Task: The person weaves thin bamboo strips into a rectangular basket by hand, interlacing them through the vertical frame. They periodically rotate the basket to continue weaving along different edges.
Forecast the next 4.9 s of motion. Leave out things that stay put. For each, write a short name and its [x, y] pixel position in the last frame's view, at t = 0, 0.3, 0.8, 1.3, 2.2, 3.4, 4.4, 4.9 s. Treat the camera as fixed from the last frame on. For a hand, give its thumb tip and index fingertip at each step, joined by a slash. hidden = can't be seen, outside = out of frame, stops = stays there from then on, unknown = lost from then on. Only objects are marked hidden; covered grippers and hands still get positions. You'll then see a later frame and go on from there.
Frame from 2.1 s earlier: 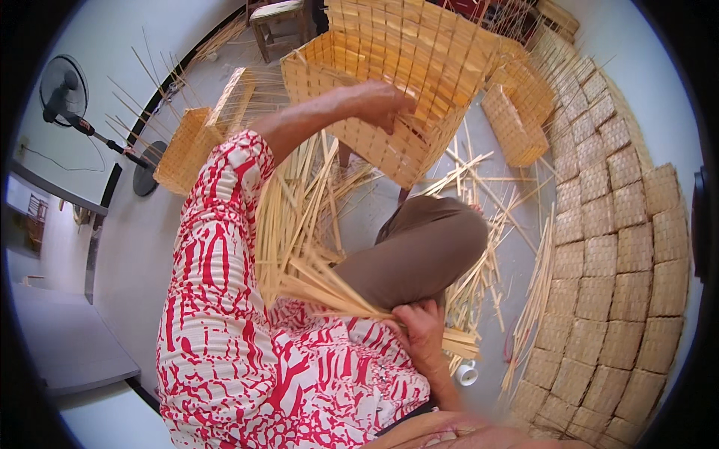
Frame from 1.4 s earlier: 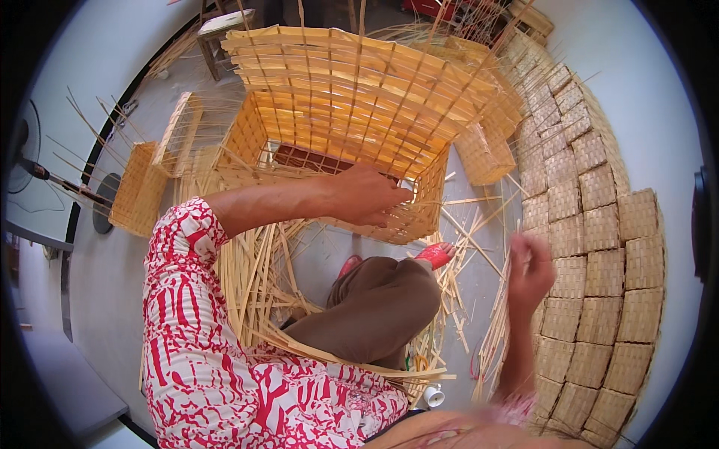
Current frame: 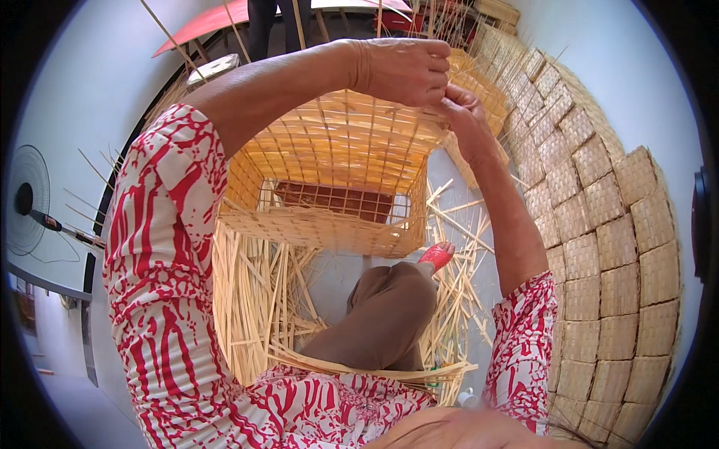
large woven bamboo basket with lid flap: [331, 163] [330, 166] [331, 160] [330, 159] [320, 170] [313, 164] [334, 172] [333, 172]
left hand: [423, 88]/[425, 83] [426, 87]/[433, 79] [425, 86]/[429, 79] [379, 98]/[372, 100] [366, 106]/[361, 102] [372, 105]/[372, 98] [382, 74]/[378, 75] [377, 75]/[375, 75]
right hand: [427, 97]/[423, 98] [431, 92]/[425, 94] [435, 82]/[425, 83] [440, 84]/[433, 84] [390, 96]/[387, 94] [399, 105]/[400, 102] [405, 90]/[409, 88] [398, 88]/[400, 90]

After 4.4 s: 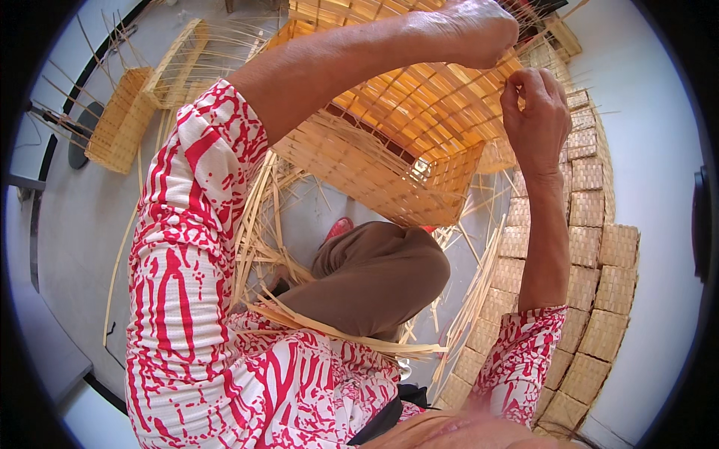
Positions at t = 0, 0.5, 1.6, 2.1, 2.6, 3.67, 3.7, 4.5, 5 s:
large woven bamboo basket with lid flap: [388, 118] [390, 119] [395, 115] [400, 110] [379, 104] [392, 112] [393, 113] [395, 121] [387, 117]
left hand: [489, 50]/[483, 48] [492, 52]/[487, 49] [496, 50]/[483, 46] [479, 56]/[489, 46] [467, 16]/[472, 16] [482, 24]/[495, 33] [481, 25]/[493, 32] [468, 21]/[463, 10] [448, 20]/[457, 12]
right hand: [510, 82]/[517, 85] [506, 77]/[510, 81] [511, 80]/[522, 83] [532, 80]/[551, 66] [452, 18]/[448, 16] [464, 26]/[458, 25] [465, 27]/[459, 26] [463, 18]/[452, 20] [453, 14]/[444, 22]

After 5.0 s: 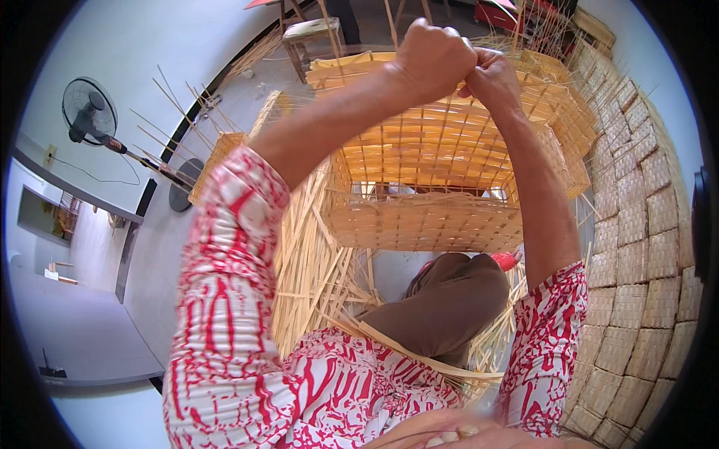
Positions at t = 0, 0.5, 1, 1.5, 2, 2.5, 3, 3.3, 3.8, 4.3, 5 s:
large woven bamboo basket with lid flap: [429, 157] [434, 150] [416, 152] [416, 151] [415, 149] [409, 149] [417, 148] [408, 145] [419, 146] [432, 151] [423, 152]
left hand: [446, 63]/[450, 54] [407, 81]/[401, 82] [402, 85]/[401, 85] [401, 79]/[398, 78] [401, 90]/[404, 82] [415, 85]/[424, 81] [410, 69]/[404, 67] [397, 65]/[406, 68] [405, 39]/[406, 29] [428, 73]/[425, 57] [408, 69]/[406, 66]
right hand: [451, 56]/[450, 65] [464, 56]/[463, 57] [443, 55]/[438, 48] [420, 70]/[423, 70] [430, 76]/[428, 75] [441, 72]/[438, 71] [436, 73]/[440, 73] [436, 71]/[442, 66] [446, 69]/[455, 68] [456, 67]/[464, 67] [453, 59]/[455, 39]

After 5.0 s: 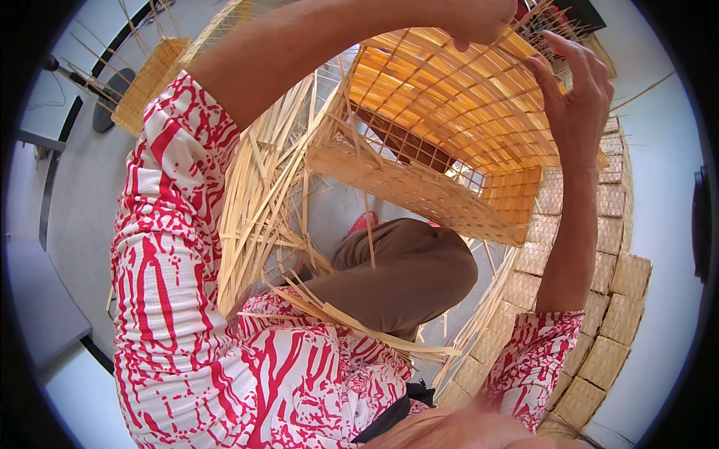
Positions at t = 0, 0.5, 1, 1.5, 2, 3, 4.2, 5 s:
large woven bamboo basket with lid flap: [440, 126] [454, 136] [446, 126] [443, 119] [445, 124] [455, 115] [465, 125] [471, 128]
left hand: [458, 31]/[457, 27] [511, 36]/[527, 31] [448, 22]/[452, 14] [452, 18]/[452, 14] [454, 6]/[458, 11] [451, 7]/outside [503, 74]/[497, 67] [507, 73]/[508, 66]
right hand: [529, 57]/[543, 42] [528, 69]/[545, 77] [537, 80]/[547, 74] [485, 18]/outside [483, 17]/[473, 1] [502, 80]/[488, 71] [523, 111]/[513, 83] [527, 67]/[539, 71]

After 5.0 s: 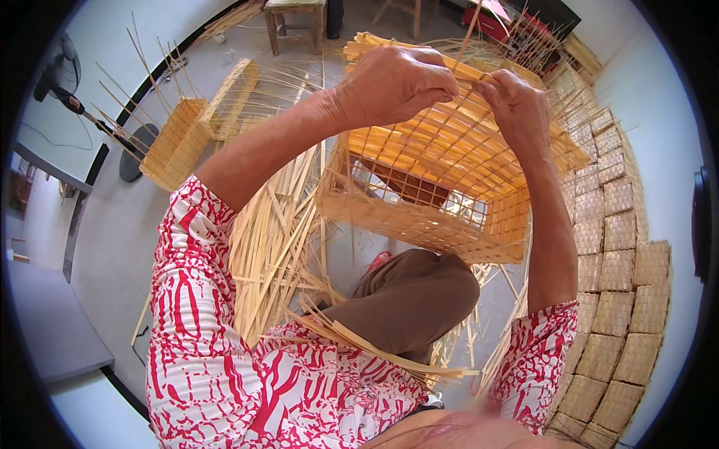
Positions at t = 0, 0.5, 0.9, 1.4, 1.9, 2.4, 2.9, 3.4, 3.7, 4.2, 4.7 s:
large woven bamboo basket with lid flap: [436, 154] [435, 157] [434, 157] [437, 161] [433, 155] [433, 158] [434, 160] [433, 155] [431, 159] [397, 146] [436, 135]
left hand: [450, 97]/[451, 90] [440, 81]/[430, 73] [424, 88]/[429, 82] [438, 92]/[454, 74] [427, 81]/[413, 53] [448, 83]/[436, 46] [442, 83]/[435, 57] [418, 77]/[416, 0] [363, 86]/[367, 71] [346, 130]/[345, 99] [400, 195]/[400, 145]
right hand: [476, 83]/[490, 83] [475, 89]/[487, 94] [472, 93]/[485, 97] [478, 98]/[491, 101] [476, 97]/[490, 98] [478, 86]/[488, 88] [475, 84]/[487, 83] [483, 83]/[503, 68] [413, 271]/[413, 256] [464, 161]/[456, 156] [482, 194]/[479, 185]

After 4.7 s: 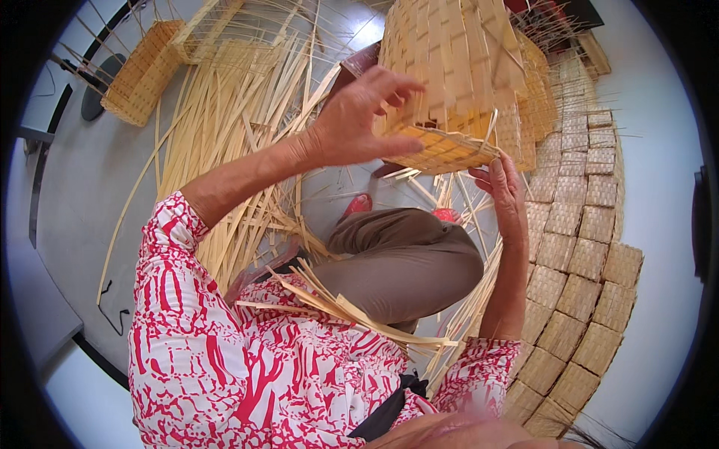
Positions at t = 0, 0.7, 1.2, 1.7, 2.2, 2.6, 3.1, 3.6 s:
large woven bamboo basket with lid flap: [452, 84] [460, 91] [469, 93] [453, 95] [452, 104] [458, 105] [456, 116] [453, 111]
left hand: [411, 144]/[422, 87] outside [381, 40]/[374, 30] [388, 68]/[382, 38] [401, 105]/[436, 83] [395, 98]/[420, 76] [422, 127]/[466, 103] [443, 145]/[481, 123]
right hand: [493, 159]/[486, 147] [479, 217]/[476, 203] [503, 205]/[501, 198] [494, 47]/[496, 38] [491, 63]/[485, 53] [482, 63]/[483, 59] [466, 57]/[470, 49] [458, 52]/[463, 47]

